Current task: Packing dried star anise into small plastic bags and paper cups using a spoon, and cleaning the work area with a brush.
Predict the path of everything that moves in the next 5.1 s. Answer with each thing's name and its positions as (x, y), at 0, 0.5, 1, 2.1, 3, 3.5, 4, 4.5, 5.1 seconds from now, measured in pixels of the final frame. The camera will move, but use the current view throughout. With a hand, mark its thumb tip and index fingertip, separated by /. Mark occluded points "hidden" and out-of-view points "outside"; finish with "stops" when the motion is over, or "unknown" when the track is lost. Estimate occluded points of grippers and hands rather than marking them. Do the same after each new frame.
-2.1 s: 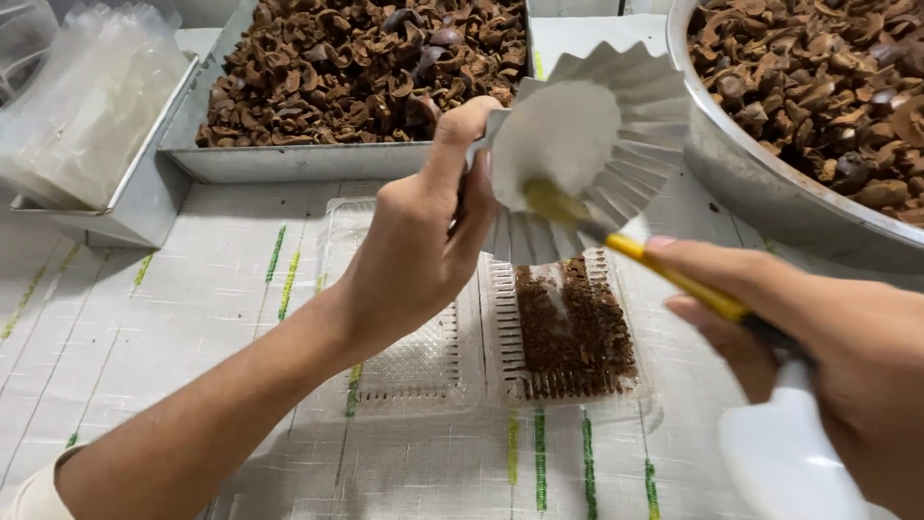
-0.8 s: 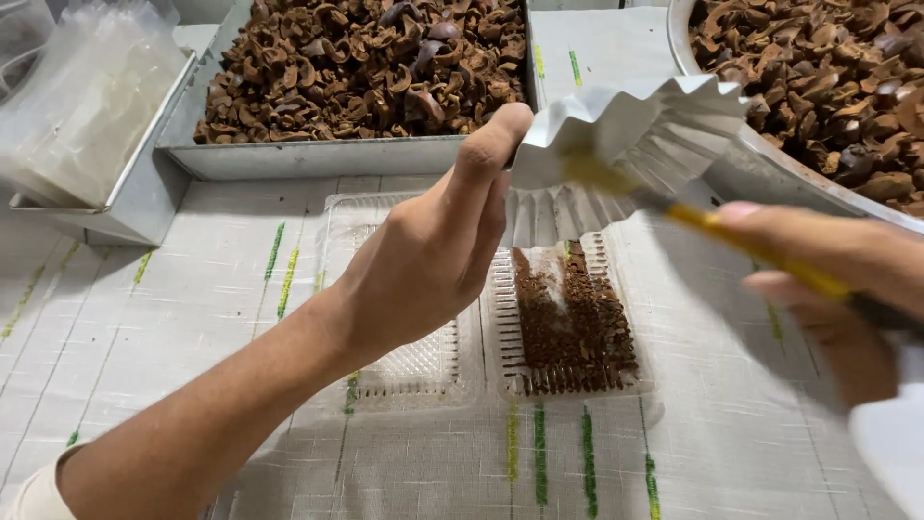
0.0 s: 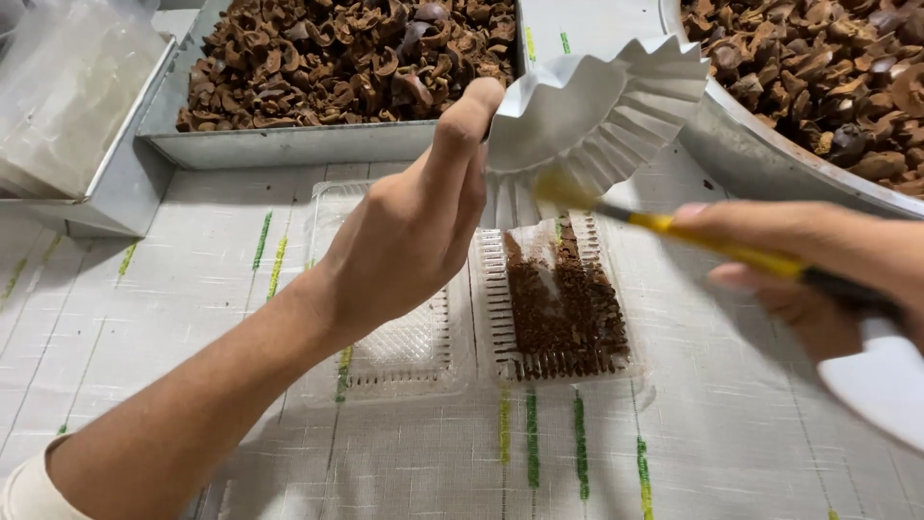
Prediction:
fluted metal cup: (585, 127) (611, 131) (608, 115) (603, 111) (595, 127) (593, 118) (458, 76) (398, 226) (416, 198)
yellow-handled brush: (693, 238) (620, 245) (622, 249) (646, 230) (643, 229) (647, 282) (725, 226) (779, 146) (758, 258)
white plastic spoon: (881, 383) (710, 435) (711, 451) (791, 442) (739, 382) (863, 451) outside outside (798, 351)
left hand: (486, 169)/(485, 91) (498, 180)/(515, 108) (487, 169)/(507, 103) (477, 159)/(494, 94) (497, 168)/(509, 88) (493, 153)/(511, 86) (376, 43)/(399, 47) (377, 154)/(373, 193) (363, 113)/(319, 160)
right hand: (725, 295)/(672, 224) (687, 318)/(652, 251) (663, 366)/(630, 287) (659, 338)/(641, 270) (728, 361)/(668, 221) (719, 349)/(652, 256) (763, 261)/(697, 213) (882, 118)/(813, 143) (768, 288)/(756, 250)

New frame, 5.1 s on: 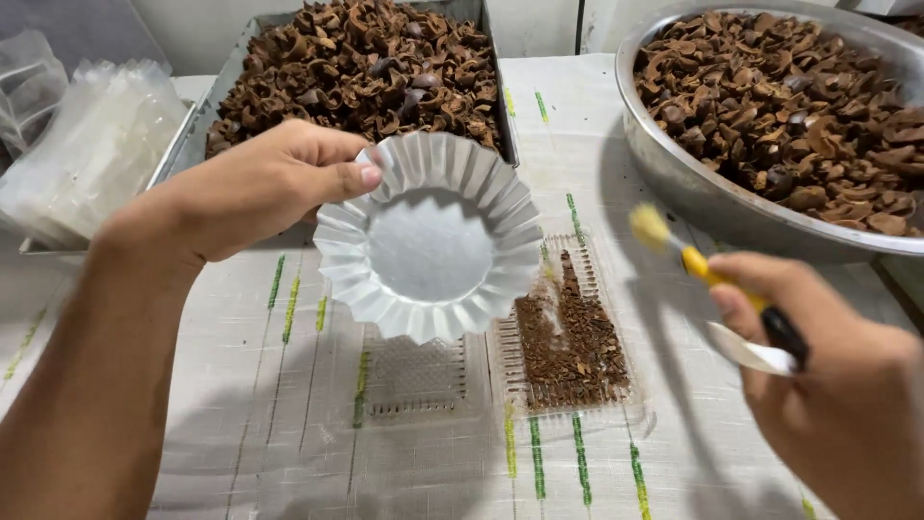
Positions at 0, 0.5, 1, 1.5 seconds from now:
fluted metal cup: (429, 238) (509, 181) (517, 186) (602, 302)
yellow-handled brush: (715, 277) (603, 366) (554, 356) (761, 368)
white plastic spoon: (754, 352) (574, 453) (553, 462) (872, 454)
clear plastic clamshell container with crumbs: (487, 344) (426, 344) (345, 364) (359, 349)
left hand: (384, 169)/(347, 209) (417, 136)/(400, 189) (441, 169)/(453, 188) (547, 291)/(549, 268)
right hand: (724, 302)/(712, 272) (593, 418)/(587, 339) (560, 410)/(559, 329) (785, 381)/(784, 396)

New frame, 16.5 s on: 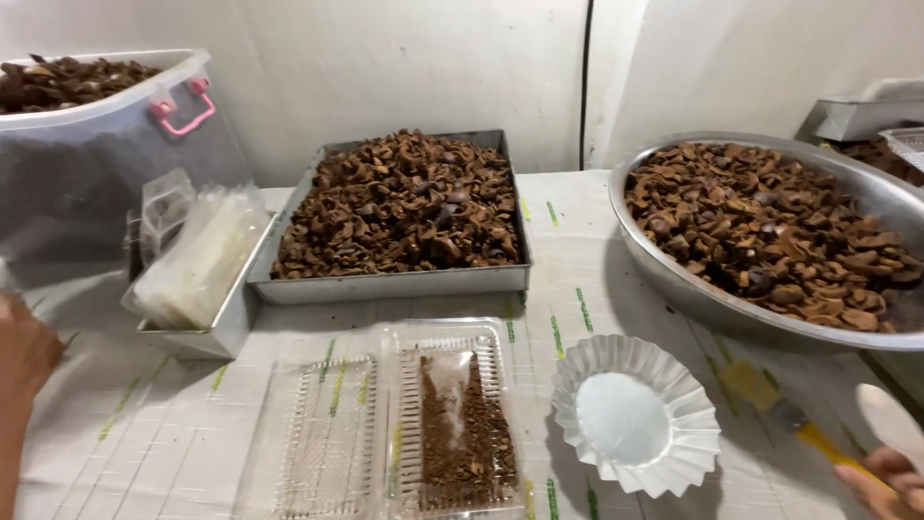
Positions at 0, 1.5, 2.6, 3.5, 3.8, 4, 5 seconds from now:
yellow-handled brush: (808, 430) (362, 379) stops
white plastic spoon: (892, 423) (705, 192) (769, 258) (739, 229) (729, 245) (694, 321) (744, 293)
spoonful of dried star anise pieces: hidden hidden hidden (739, 224) (728, 239) (678, 317) (639, 408)
left hand: (34, 329)/(25, 359) outside (624, 452)/(599, 408) (611, 424)/(555, 389) (610, 400)/(607, 431) (606, 405)/(606, 430) (609, 422)/(575, 402)
right hand: (844, 467)/(855, 476) (777, 228)/(752, 220) (796, 265)/(782, 275) (788, 242)/(768, 240) (783, 265)/(765, 259) (763, 353)/(735, 358) (785, 290)/(732, 289)

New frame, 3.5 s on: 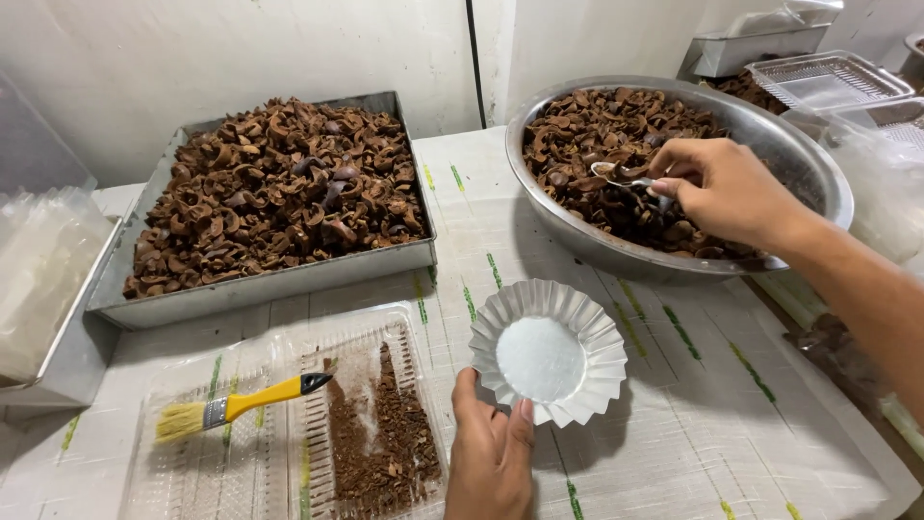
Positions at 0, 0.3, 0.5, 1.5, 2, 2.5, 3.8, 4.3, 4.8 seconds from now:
white plastic spoon: (624, 178) (613, 197) (589, 279) (635, 241) (626, 221) (623, 211) (626, 184) (582, 318) (680, 248)
spoonful of dried star anise pieces: (621, 173) (609, 191) (571, 279) (544, 379) stops
spoonful of dried star anise pieces: hidden hidden hidden hidden hidden hidden (613, 181) (561, 368) (560, 362)
left hand: (521, 399)/(468, 369) (516, 375)/(520, 405) (513, 382)/(518, 405) (520, 396)/(491, 378) (522, 395)/(497, 379) (518, 393)/(494, 377) (518, 393)/(492, 376) (521, 392)/(502, 376) (518, 389)/(493, 376)
right hand: (667, 185)/(650, 185) (662, 211)/(647, 206) (652, 301)/(629, 309) (669, 233)/(624, 239) (667, 220)/(620, 221) (652, 207)/(620, 203) (662, 194)/(643, 183) (629, 322)/(597, 306) (695, 235)/(688, 248)

